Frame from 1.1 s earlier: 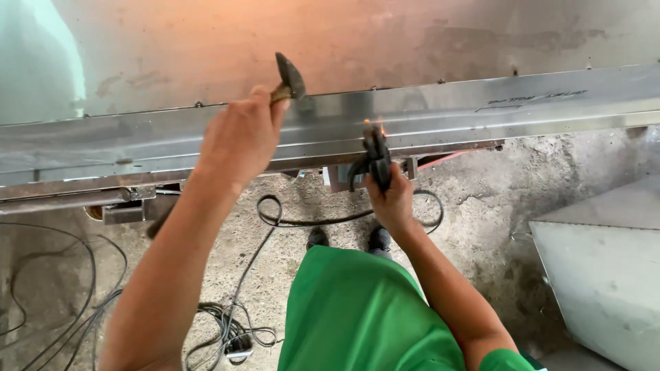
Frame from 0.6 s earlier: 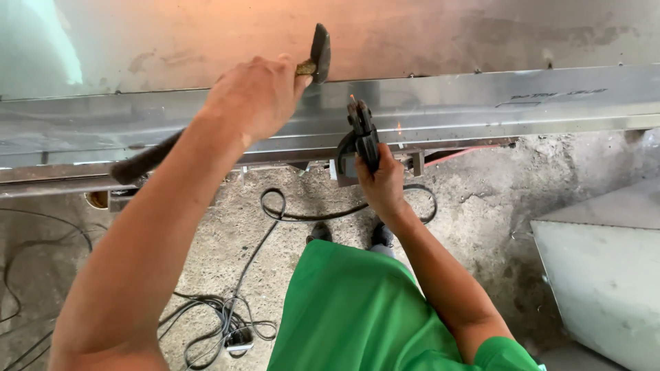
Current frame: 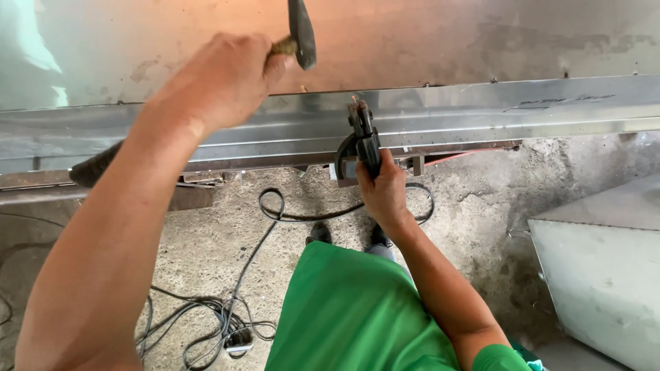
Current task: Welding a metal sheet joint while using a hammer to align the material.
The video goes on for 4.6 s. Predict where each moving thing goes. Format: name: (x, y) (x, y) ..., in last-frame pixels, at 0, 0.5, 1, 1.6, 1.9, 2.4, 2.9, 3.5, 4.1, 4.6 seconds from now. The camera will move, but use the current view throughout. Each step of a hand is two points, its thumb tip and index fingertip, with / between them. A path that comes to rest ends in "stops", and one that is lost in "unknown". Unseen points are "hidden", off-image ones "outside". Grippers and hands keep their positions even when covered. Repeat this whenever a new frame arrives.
long-handled metal hammer: (288, 46) (311, 81) (311, 79) (312, 85) (313, 88) (314, 89) (347, 71) (279, 67) (223, 68) (170, 71)
black welding electrode holder with cable: (365, 140) (364, 140) (365, 142) (365, 143) (365, 142) (372, 148) (396, 157) (387, 163) (390, 168) (394, 181)
left hand: (288, 53)/(262, 68) (310, 90)/(282, 100) (305, 97)/(288, 102) (313, 93)/(285, 105) (306, 103)/(279, 115) (316, 96)/(288, 106) (345, 75)/(320, 90) (282, 76)/(270, 88) (221, 74)/(207, 87) (173, 69)/(159, 88)
right hand: (361, 159)/(369, 160) (360, 161)/(369, 164) (360, 161)/(368, 158) (361, 164)/(369, 162) (361, 164)/(368, 160) (364, 168)/(372, 165) (381, 172)/(389, 179) (375, 180)/(380, 190) (377, 186)/(381, 195) (381, 194)/(385, 207)

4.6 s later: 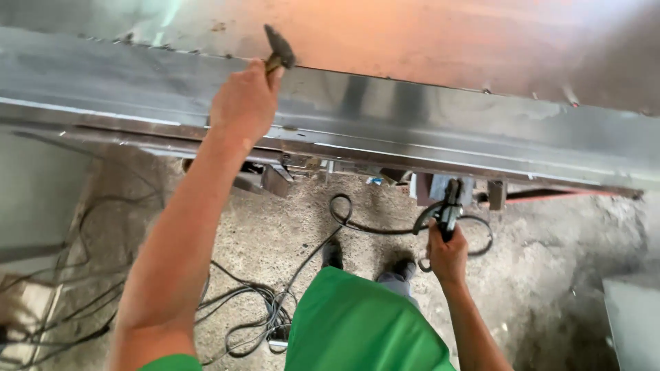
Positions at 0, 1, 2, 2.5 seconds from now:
long-handled metal hammer: (273, 63) (354, 21) hidden hidden
black welding electrode holder with cable: (450, 209) (420, 232) (361, 217) (318, 189)
left hand: (277, 62)/(259, 77) (347, 27)/(344, 14) (371, 246)/(366, 242) (325, 270)/(326, 273)
right hand: (432, 220)/(434, 233) (408, 247)/(413, 247) (373, 246)/(362, 225) (325, 215)/(330, 201)

